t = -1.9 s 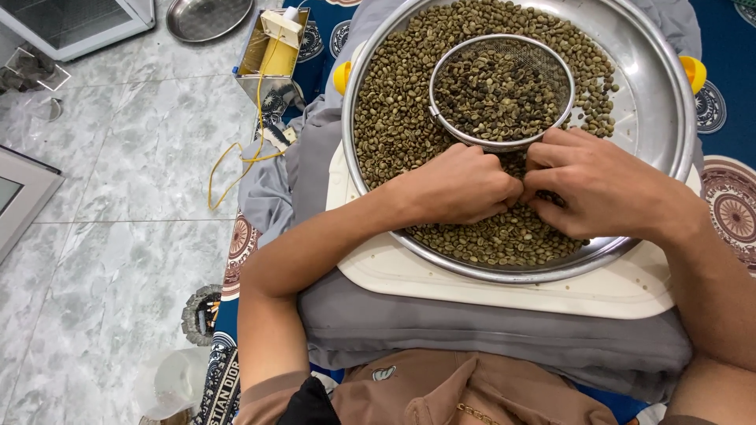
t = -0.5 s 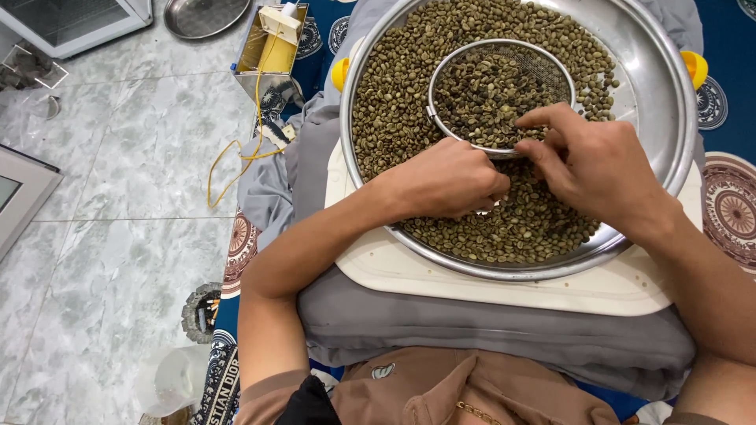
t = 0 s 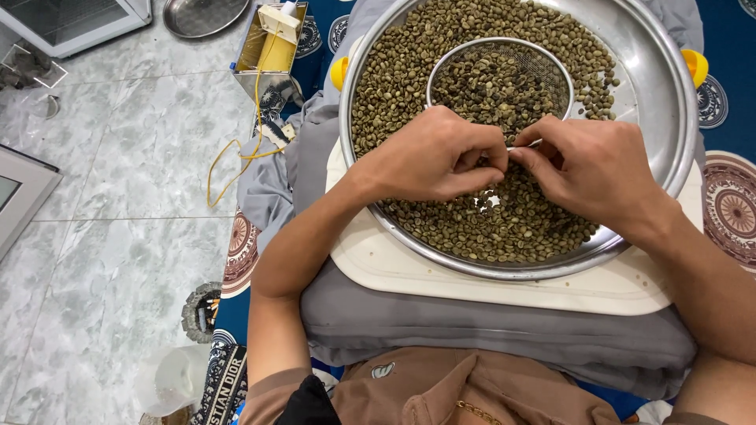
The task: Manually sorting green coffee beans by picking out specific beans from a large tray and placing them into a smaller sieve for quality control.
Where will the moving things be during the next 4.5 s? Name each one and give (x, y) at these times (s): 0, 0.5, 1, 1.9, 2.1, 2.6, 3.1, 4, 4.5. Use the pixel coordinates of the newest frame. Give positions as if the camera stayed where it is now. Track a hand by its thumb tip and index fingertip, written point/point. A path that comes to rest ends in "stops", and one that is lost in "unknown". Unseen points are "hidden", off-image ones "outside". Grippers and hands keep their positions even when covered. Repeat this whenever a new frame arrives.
left hand: (493, 175)/(492, 173) (491, 191)/(499, 193) (491, 156)/(485, 163) (471, 174)/(472, 177) (477, 182)/(479, 181) (488, 127)/(502, 114) (456, 195)/(468, 194) (470, 185)/(473, 183) (482, 190)/(485, 188)
right hand: (520, 149)/(525, 145) (522, 149)/(526, 144) (525, 147)/(531, 141) (518, 195)/(514, 190) (520, 181)/(520, 175) (522, 208)/(521, 197) (512, 203)/(511, 195) (517, 187)/(510, 178) (519, 195)/(514, 179)

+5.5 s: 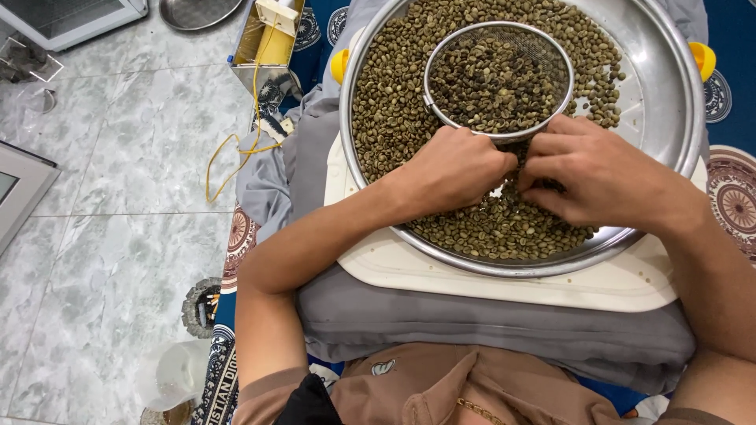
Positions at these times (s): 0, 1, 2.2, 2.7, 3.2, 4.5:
left hand: (496, 169)/(492, 170) (505, 183)/(494, 188) (515, 194)/(500, 193) (501, 185)/(482, 202) (518, 193)/(498, 190) (527, 129)/(526, 120)
right hand: (529, 197)/(528, 190) (545, 140)/(547, 138) (530, 134)/(536, 125) (550, 113)/(559, 104) (575, 187)/(573, 172) (564, 127)/(553, 106)

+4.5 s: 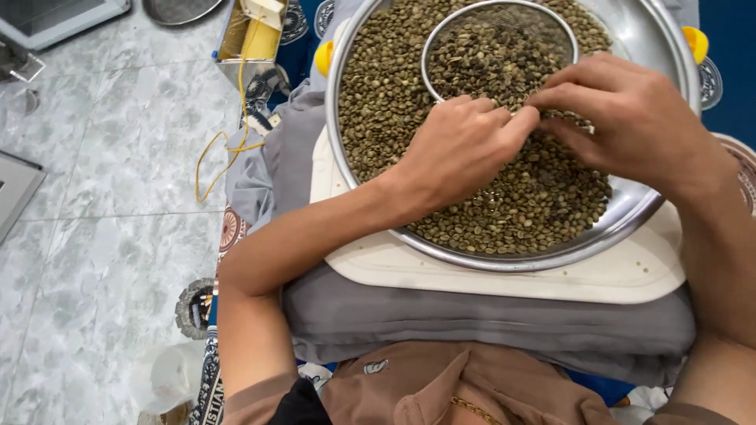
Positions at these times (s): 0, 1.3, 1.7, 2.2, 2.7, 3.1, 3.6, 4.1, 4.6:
small round metal mesh sieve: (500, 60) (527, 44) (544, 38) (523, 80) stops
large round steel tray of coffee beans: (513, 99) (522, 101) (527, 92) (519, 102) stops
left hand: (515, 125)/(514, 116) (487, 77)/(509, 53) (441, 74)/(461, 50) (425, 116)/(426, 117) (494, 218)/(507, 201) (489, 197)/(498, 196) (489, 118)/(491, 118) (459, 203)/(460, 204) (516, 233)/(517, 210)
right hand: (553, 122)/(541, 101) (506, 242)/(495, 237) (472, 242)/(464, 231) (561, 219)/(551, 204) (548, 168)/(536, 165) (529, 177)/(519, 169) (498, 218)/(488, 202) (524, 185)/(517, 181) (540, 124)/(541, 113)

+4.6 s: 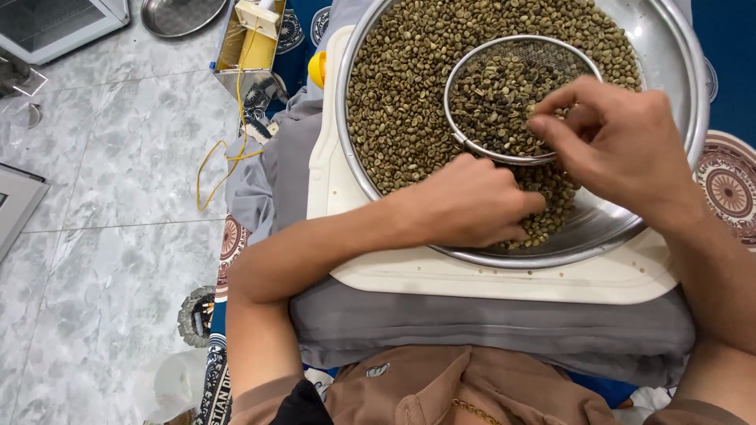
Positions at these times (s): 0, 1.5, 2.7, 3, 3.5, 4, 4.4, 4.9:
small round metal mesh sieve: (523, 99) (524, 120) (513, 95) (511, 82) (518, 94) stops
left hand: (517, 234)/(518, 211) (498, 138)/(491, 139) (479, 183)/(464, 181) (482, 189)/(487, 189) (476, 180)/(464, 174) (457, 176)/(446, 178) (452, 177)/(444, 179) (461, 188)/(453, 189)
right hand: (540, 124)/(542, 112) (543, 187)/(545, 183) (533, 195)/(531, 183) (524, 162)/(531, 164) (522, 210)/(520, 176) (529, 187)/(525, 183) (531, 210)/(521, 194) (511, 223)/(509, 212)

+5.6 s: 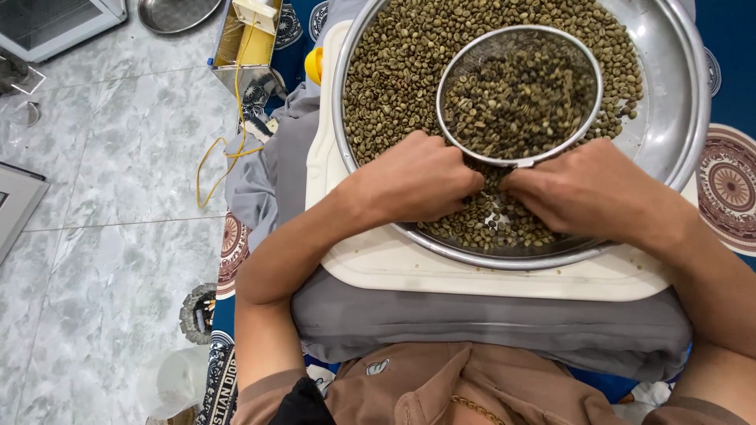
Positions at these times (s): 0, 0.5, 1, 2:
small round metal mesh sieve: (520, 94) (521, 99) (521, 99) (525, 78)
left hand: (457, 191)/(459, 184) (475, 191)/(474, 192) (481, 196)/(475, 197) (469, 191)/(451, 195)
right hand: (516, 187)/(505, 178) (508, 199)/(516, 195) (530, 202)/(520, 198) (510, 202)/(508, 198)

